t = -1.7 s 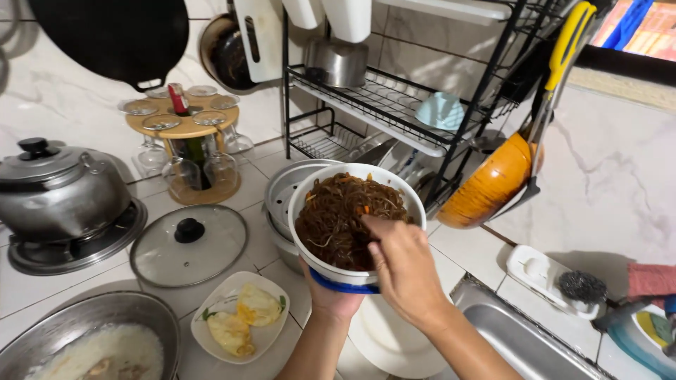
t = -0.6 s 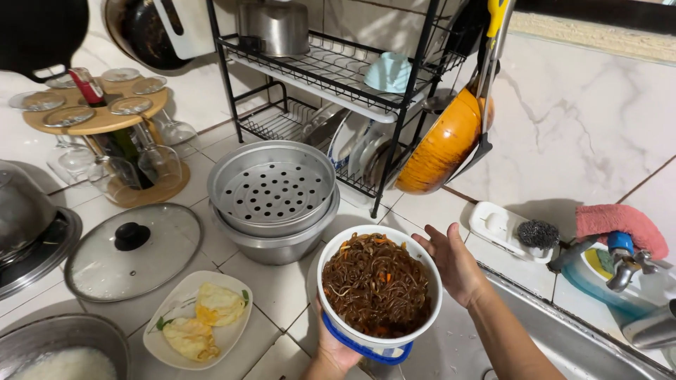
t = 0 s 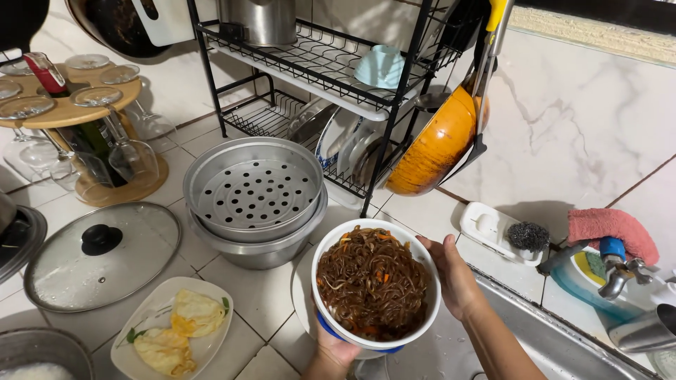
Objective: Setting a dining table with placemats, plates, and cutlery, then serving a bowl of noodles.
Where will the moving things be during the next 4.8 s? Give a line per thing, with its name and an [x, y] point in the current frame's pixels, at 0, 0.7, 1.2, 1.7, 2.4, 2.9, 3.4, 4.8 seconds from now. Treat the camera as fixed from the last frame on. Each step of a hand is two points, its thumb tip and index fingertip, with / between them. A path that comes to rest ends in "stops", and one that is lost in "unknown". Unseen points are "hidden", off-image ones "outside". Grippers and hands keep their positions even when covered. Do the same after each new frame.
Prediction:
white bowl of brown noodles: [375, 284] [380, 283] [364, 298] [338, 347] outside hidden hidden hidden
blue-edged pot holder: [382, 349] [328, 322] hidden hidden hidden hidden hidden hidden
left hand: [324, 277]/[356, 261] [333, 278]/[364, 263] [313, 296]/[340, 272] [268, 353]/[304, 328] outside unknown
right hand: [451, 235]/[415, 240] [462, 249]/[416, 272] [446, 257]/[401, 279] [435, 308]/[388, 311] outside unknown

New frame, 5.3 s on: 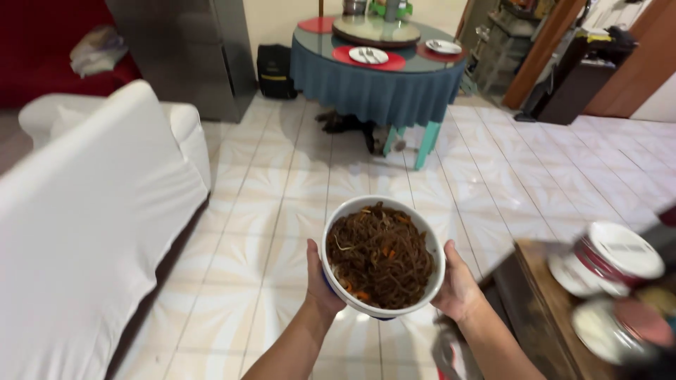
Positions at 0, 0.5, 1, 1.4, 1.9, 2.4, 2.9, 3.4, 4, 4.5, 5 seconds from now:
white bowl of brown noodles: [382, 256] [375, 166] [380, 106] [380, 78] [387, 54] [386, 45] [383, 43] [381, 39] [379, 41] stops
blue-edged pot holder: [384, 318] [375, 195] [383, 119] [379, 87] [385, 60] [385, 52] [385, 46] stops
left hand: [308, 239]/[359, 229] [319, 154]/[355, 150] [337, 97]/[364, 93] [342, 66]/[365, 67] [356, 46]/[376, 47] [356, 37]/[374, 43] [354, 30]/[371, 40] [351, 35]/[356, 48] [351, 38]/[362, 46] [347, 36]/[355, 49] [348, 34]/[351, 48]
right hand: [451, 241]/[414, 251] [427, 152]/[401, 163] [420, 92]/[401, 103] [415, 70]/[397, 80] [416, 44]/[402, 54] [410, 34]/[399, 43] [405, 36]/[395, 45] [402, 28]/[391, 38] [400, 31]/[390, 44] [400, 33]/[396, 47] [395, 37]/[390, 43]

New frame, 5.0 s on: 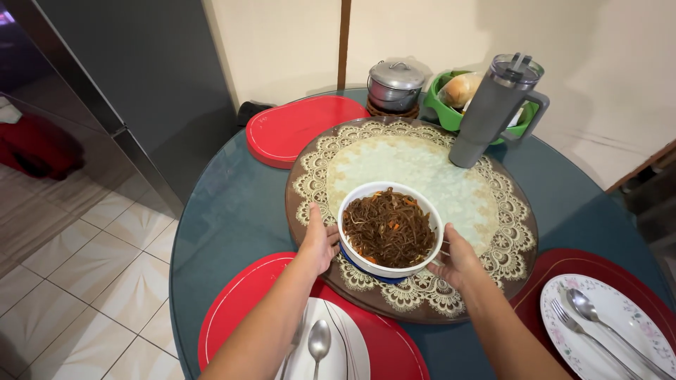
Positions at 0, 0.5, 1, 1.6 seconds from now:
left hand: [312, 205]/[330, 218] [314, 206]/[327, 218] [302, 205]/[312, 217] [304, 199]/[330, 212]
right hand: [449, 226]/[431, 233] [450, 233]/[435, 238] [451, 221]/[432, 226] [464, 236]/[458, 244]

